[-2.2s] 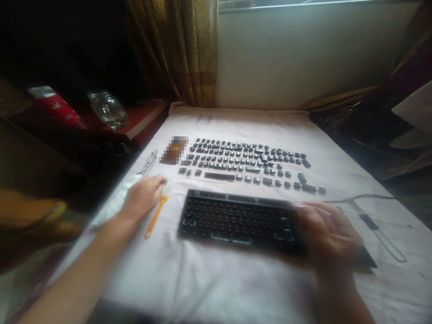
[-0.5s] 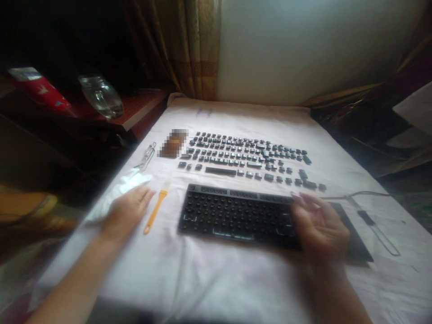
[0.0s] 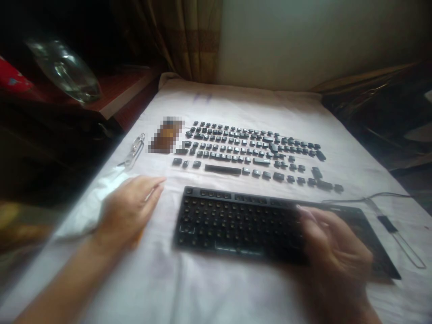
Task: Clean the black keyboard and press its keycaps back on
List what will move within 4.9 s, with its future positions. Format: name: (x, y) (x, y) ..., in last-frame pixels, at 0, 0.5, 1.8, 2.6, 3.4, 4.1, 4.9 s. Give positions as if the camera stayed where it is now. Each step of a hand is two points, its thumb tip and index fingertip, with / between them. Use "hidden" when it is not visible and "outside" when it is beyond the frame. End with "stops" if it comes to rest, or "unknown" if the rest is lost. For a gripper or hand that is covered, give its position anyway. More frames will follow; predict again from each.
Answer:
small pink cloth: (303, 211) (228, 226) (217, 227) (212, 238) (219, 244) (226, 251) hidden
left hand: (160, 189)/(165, 180) (185, 189)/(190, 186) stops
right hand: (299, 218)/(299, 210) (240, 230)/(232, 230) (224, 229)/(219, 236) (220, 238)/(218, 247) (222, 229)/(218, 237) (230, 242)/(234, 259) (223, 244)/(221, 246)

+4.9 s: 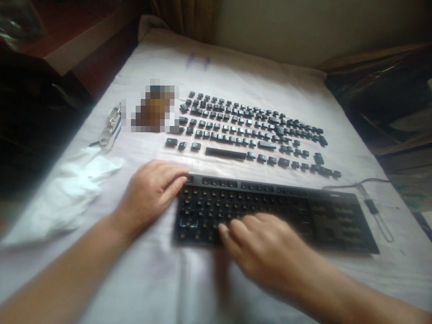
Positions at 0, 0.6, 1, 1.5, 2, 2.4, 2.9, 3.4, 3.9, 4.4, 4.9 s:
small pink cloth: hidden hidden (219, 226) (205, 209) (192, 194) (246, 193) (232, 211) (108, 171) (112, 169) (115, 167) (107, 173)
left hand: (186, 179)/(190, 174) (185, 180)/(189, 173) (186, 179)/(188, 173) (184, 179)/(188, 173) (185, 179)/(189, 174) (182, 179)/(186, 169) (226, 224)/(231, 218) (87, 170)/(90, 166) (138, 188)/(139, 170) (120, 180)/(123, 169) (98, 171)/(103, 168)
right hand: (231, 238)/(228, 240) (246, 235)/(242, 238) (234, 226)/(224, 228) (228, 220)/(221, 230) (200, 190)/(198, 197) (253, 193)/(249, 196) (239, 222)/(232, 224) (371, 201)/(346, 192) (417, 204)/(413, 207) (413, 206)/(392, 199) (370, 203)/(368, 196)

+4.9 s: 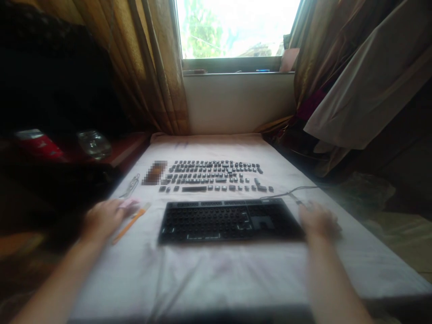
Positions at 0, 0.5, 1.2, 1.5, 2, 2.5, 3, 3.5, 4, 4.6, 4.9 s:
small pink cloth: (129, 207) (133, 206) (138, 206) (138, 206) (138, 206) (139, 206) (182, 197) (198, 206) (199, 207) stops
black keyboard: (231, 222) (231, 222) (230, 215) (227, 214) stops
left hand: (126, 205)/(127, 206) (145, 204)/(145, 199) (168, 204)/(169, 203) (167, 205)/(168, 202) (159, 204)/(161, 203) (141, 211)/(136, 209) (175, 196)/(174, 200) (184, 206)/(182, 209) (179, 206)/(183, 206) (187, 202)/(189, 200) (186, 202)/(186, 205)
right hand: (302, 205)/(304, 202) (305, 205)/(306, 202) (291, 201)/(288, 202) (289, 201)/(287, 202) (291, 197)/(289, 198) (293, 195)/(290, 193) (213, 194)/(210, 195) (211, 197)/(209, 204) (218, 203)/(219, 208) (218, 202)/(218, 204) (220, 202)/(219, 205)

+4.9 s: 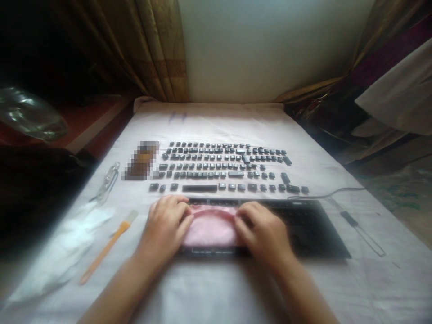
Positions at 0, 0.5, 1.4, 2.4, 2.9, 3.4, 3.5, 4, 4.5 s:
small pink cloth: (211, 227) (213, 224) (210, 225) (207, 236) (206, 279) (205, 272) (204, 270) (207, 264) (204, 257)
left hand: (190, 214)/(188, 217) (194, 207)/(192, 208) (189, 209)/(186, 213) (177, 229)/(169, 234) (178, 257)/(178, 261) (187, 294)/(192, 292) (189, 301)/(193, 303) (175, 286)/(175, 288) (177, 254)/(180, 253)
right hand: (239, 215)/(238, 219) (242, 215)/(237, 214) (238, 215)/(233, 217) (247, 229)/(234, 220) (245, 256)/(238, 261) (216, 289)/(210, 291) (214, 295)/(212, 299) (238, 273)/(236, 275) (232, 251)/(231, 249)

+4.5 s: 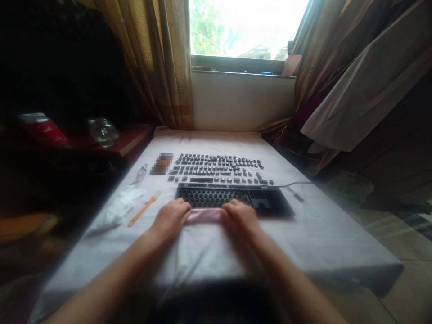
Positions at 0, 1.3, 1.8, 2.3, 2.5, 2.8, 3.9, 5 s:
small pink cloth: (205, 216) (204, 216) (203, 209) (209, 205) (207, 206) (206, 205) (230, 183) (210, 201)
left hand: (189, 211)/(189, 214) (210, 200)/(210, 205) (212, 191)/(210, 203) (210, 198)/(213, 204) (209, 198)/(212, 205) (207, 195)/(210, 207) (206, 198)/(206, 203) (210, 196)/(214, 204)
right hand: (222, 210)/(223, 213) (214, 198)/(211, 199) (213, 190)/(209, 192) (212, 194)/(209, 193) (214, 191)/(211, 191) (214, 196)/(209, 186) (242, 172)/(240, 175) (213, 194)/(210, 195)

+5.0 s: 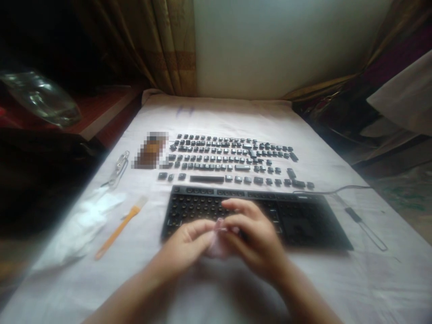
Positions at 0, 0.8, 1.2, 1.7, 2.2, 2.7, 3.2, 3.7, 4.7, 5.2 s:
small pink cloth: (220, 239) (216, 243) (212, 235) (209, 233) (216, 236) (212, 231) (225, 225) (229, 228) (185, 202) (211, 203)
left hand: (222, 233)/(226, 233) (215, 228)/(215, 230) (210, 224)/(209, 230) (214, 221)/(209, 226) (212, 227)/(208, 235) (214, 230)/(212, 230) (210, 225)/(212, 226) (208, 231)/(218, 227) (170, 192)/(175, 186) (171, 192)/(175, 184)
right hand: (226, 227)/(222, 230) (221, 224)/(220, 233) (218, 231)/(215, 234) (220, 229)/(211, 225) (220, 229)/(221, 228) (221, 230)/(214, 232) (217, 227)/(218, 227) (216, 227)/(218, 228) (189, 201)/(186, 204) (216, 203)/(214, 207)

